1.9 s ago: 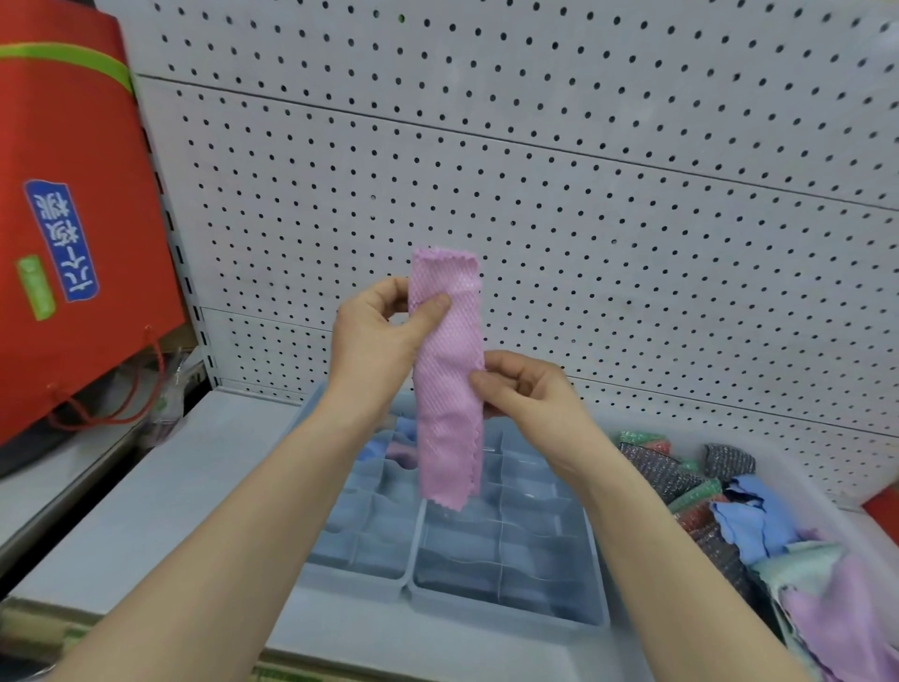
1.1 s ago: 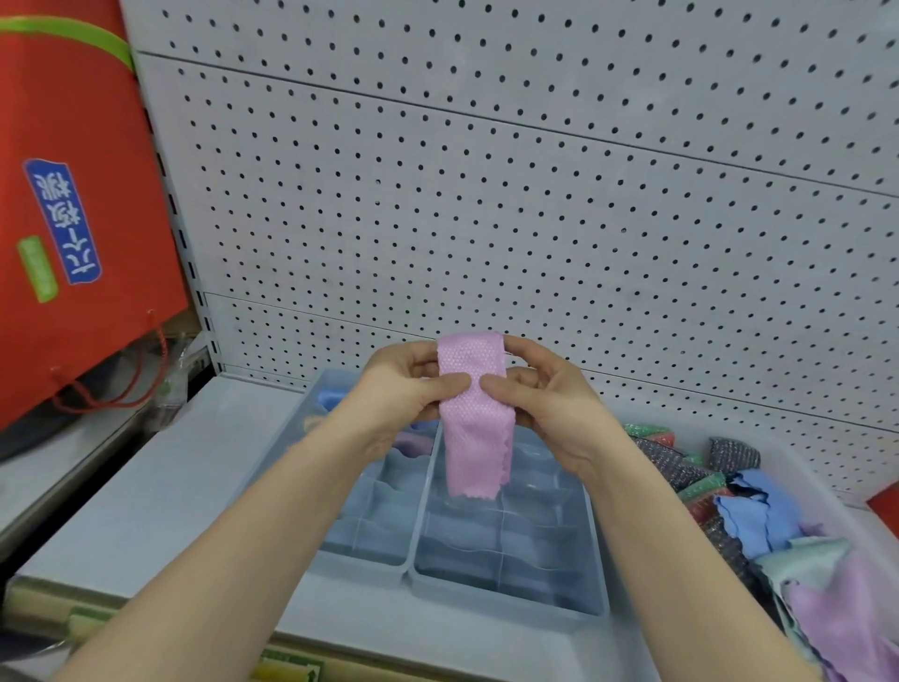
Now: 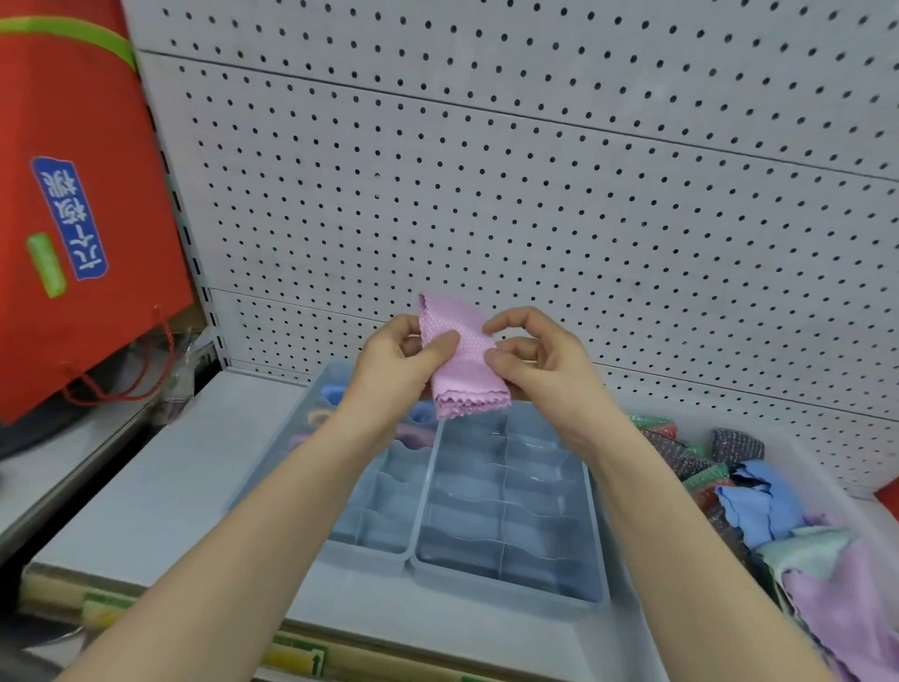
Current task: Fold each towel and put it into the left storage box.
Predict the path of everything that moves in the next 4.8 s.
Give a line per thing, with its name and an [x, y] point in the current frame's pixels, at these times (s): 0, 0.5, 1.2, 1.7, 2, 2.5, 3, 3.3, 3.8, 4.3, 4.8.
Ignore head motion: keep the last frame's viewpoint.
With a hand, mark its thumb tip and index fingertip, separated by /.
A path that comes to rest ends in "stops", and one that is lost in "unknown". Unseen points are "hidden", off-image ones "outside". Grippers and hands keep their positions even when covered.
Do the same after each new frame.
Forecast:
pink towel: [464, 359] [450, 345] [469, 357] [452, 362] [461, 394] [424, 414] [353, 441] [349, 446] [356, 451] [363, 456] [363, 456]
blue towel: [760, 505] [760, 505] [760, 505] [760, 505] [760, 505] [760, 505] [760, 505] [760, 505] [760, 505] [744, 511] [732, 454]
left hand: [451, 337]/[446, 335] [455, 362]/[454, 340] [460, 364]/[468, 343] [438, 373]/[447, 350] [444, 381]/[453, 381] [395, 425]/[401, 413] [310, 451]/[332, 431] [310, 458]/[326, 439] [380, 451]/[400, 434] [659, 529]/[658, 513] [688, 489]/[674, 422]
right hand: [491, 358]/[485, 336] [469, 367]/[469, 364] [491, 350]/[509, 339] [469, 384]/[468, 365] [469, 379]/[486, 394] [428, 413]/[428, 404] [356, 447]/[362, 439] [360, 445]/[365, 437] [471, 446]/[464, 434] [743, 506]/[749, 488] [767, 388]/[765, 393]

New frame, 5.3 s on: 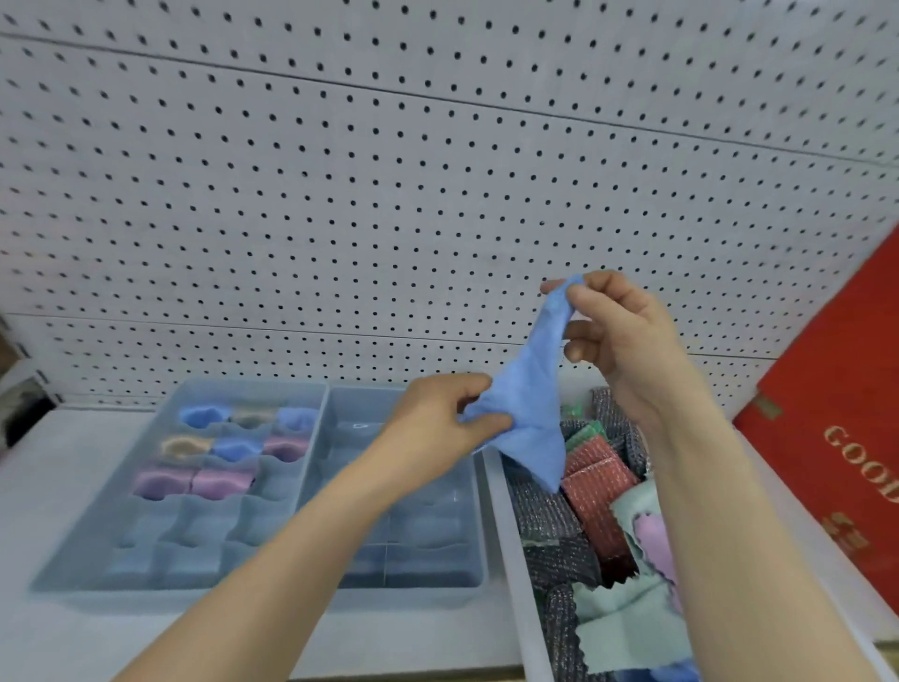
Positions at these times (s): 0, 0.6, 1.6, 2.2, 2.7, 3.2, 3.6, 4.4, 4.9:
blue towel: [531, 394] [386, 330] [342, 376] [350, 389] [343, 409] [327, 399] [338, 402] [331, 432] [333, 360]
left hand: [508, 421]/[476, 422] [315, 227]/[319, 232] [346, 286]/[344, 275] [305, 310]/[301, 261] [317, 330]/[324, 325] [280, 303]/[295, 297] [265, 295]/[283, 292] [333, 322]/[343, 327] [301, 313]/[317, 306]
right hand: [569, 293]/[570, 299] [511, 275]/[525, 296] [361, 289]/[340, 298] [380, 311]/[334, 294] [382, 309]/[375, 297] [389, 318]/[393, 315] [358, 340]/[391, 324] [329, 343]/[350, 333] [338, 336]/[335, 344]

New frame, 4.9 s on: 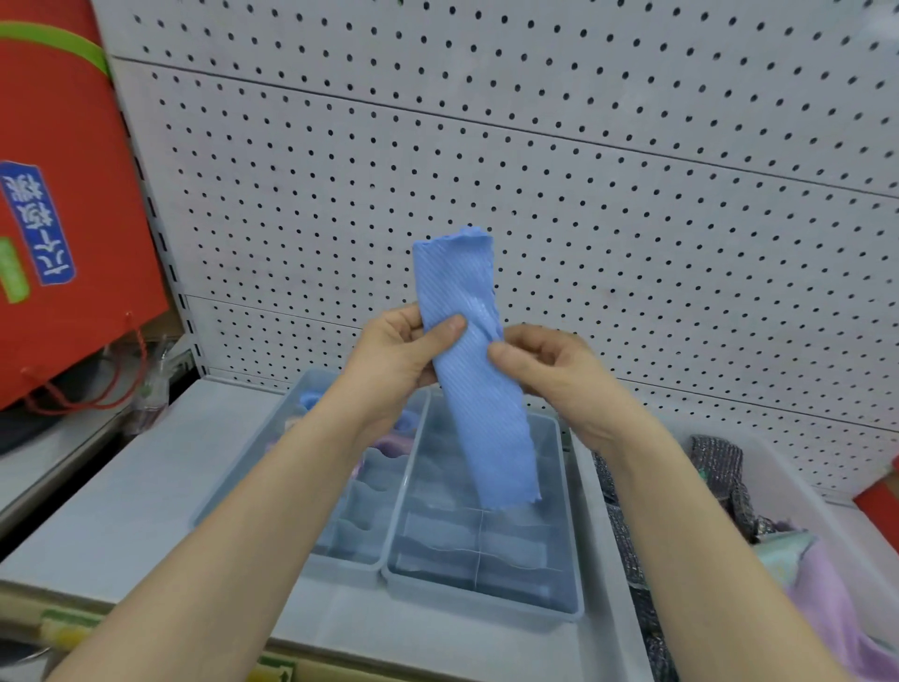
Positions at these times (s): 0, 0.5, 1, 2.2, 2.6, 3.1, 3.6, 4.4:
blue towel: [476, 368] [497, 423] [494, 400] [456, 372] [484, 386] [480, 409] [472, 401] [421, 431]
left hand: [460, 323]/[472, 319] [473, 380]/[477, 371] [442, 358]/[475, 358] [439, 368]/[461, 370] [468, 366]/[475, 372] [449, 381]/[459, 376] [457, 385]/[460, 378] [399, 430]/[405, 408]
right hand: [489, 348]/[480, 355] [495, 361]/[492, 359] [527, 360]/[518, 367] [483, 386]/[466, 356] [500, 353]/[487, 366] [498, 386]/[487, 389] [508, 369]/[480, 350] [454, 423]/[421, 411]

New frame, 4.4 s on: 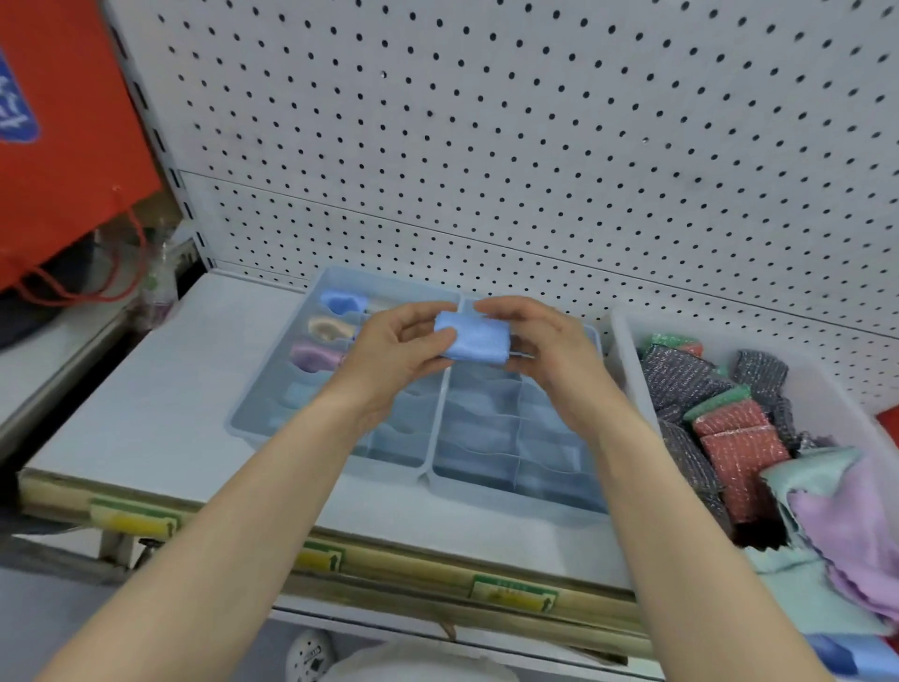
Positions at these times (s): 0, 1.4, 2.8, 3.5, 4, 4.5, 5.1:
blue towel: [472, 337] [399, 372] [418, 382] stops
mint green towel: [806, 478] hidden [815, 479] [864, 412] [786, 403] [742, 358] [622, 281]
left hand: [448, 336]/[451, 312] [346, 367]/[362, 357] [695, 458]/[686, 447] [746, 351]/[739, 359] [766, 334]/[771, 327] [744, 235]/[833, 200] [580, 157]/[602, 147]
right hand: [509, 330]/[475, 316] [418, 416]/[422, 393] [821, 442]/[839, 446] outside [822, 337]/[826, 313] [802, 262]/[816, 230] [775, 198]/[768, 188]

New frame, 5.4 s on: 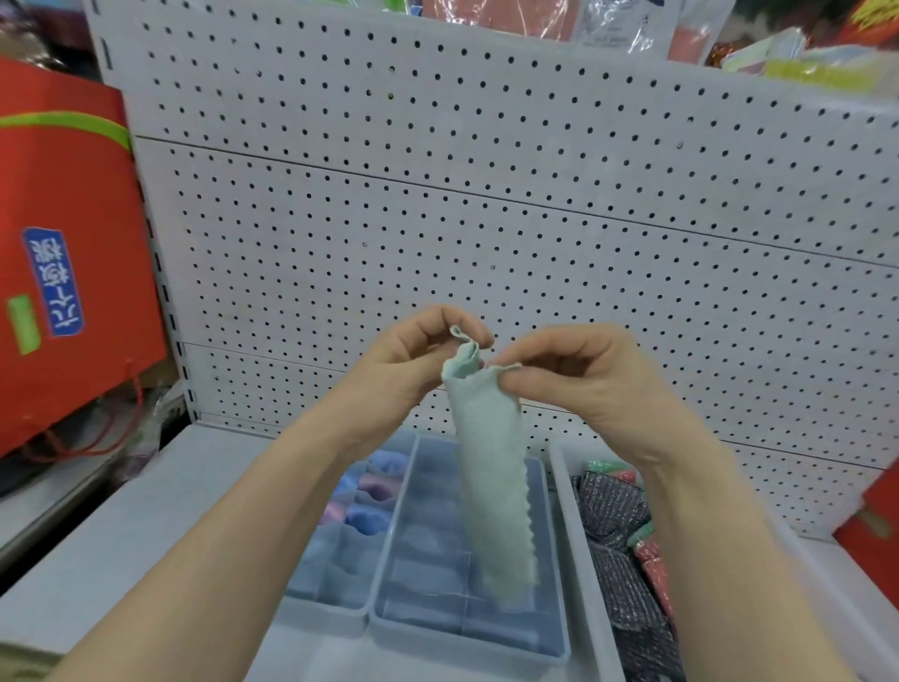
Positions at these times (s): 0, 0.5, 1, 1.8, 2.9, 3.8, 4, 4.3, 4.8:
mint green towel: [492, 464] [453, 427] [479, 419] [477, 462] [460, 422] [457, 416] [451, 433] [420, 445] [376, 467]
left hand: [475, 353]/[488, 345] [468, 328]/[494, 335] [482, 374]/[490, 361] [461, 423]/[469, 406] [459, 424]/[451, 400] [464, 430]/[473, 406] [446, 439]/[456, 412] [416, 448]/[428, 430] [358, 451]/[375, 458]
right hand: [505, 384]/[499, 366] [486, 338]/[497, 333] [517, 317]/[528, 292] [484, 415]/[477, 401] [487, 419]/[482, 393] [472, 426]/[498, 411] [470, 416]/[488, 414] [462, 471]/[436, 438] [392, 461]/[400, 467]

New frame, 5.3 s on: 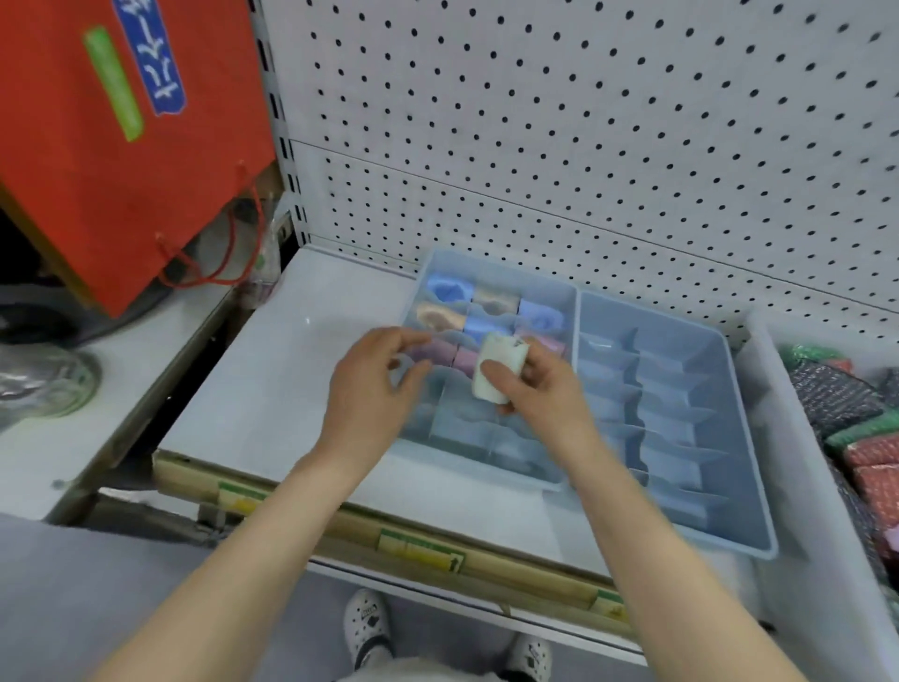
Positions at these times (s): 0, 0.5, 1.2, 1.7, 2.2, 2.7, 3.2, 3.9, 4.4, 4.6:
mint green towel: [499, 367] [404, 379] [439, 395] [439, 395] [439, 395] [439, 395] [439, 395] hidden hidden hidden
pink towel: outside outside outside outside outside outside [863, 309] [830, 386] [835, 370] [819, 359]
left hand: [424, 363]/[430, 339] [382, 373]/[392, 350] [423, 369]/[434, 331] [878, 520]/[869, 503] outside outside [771, 240]/[797, 227] outside outside outside
right hand: [486, 363]/[494, 357] [411, 379]/[414, 368] [577, 386]/[570, 384] outside outside outside outside outside outside outside

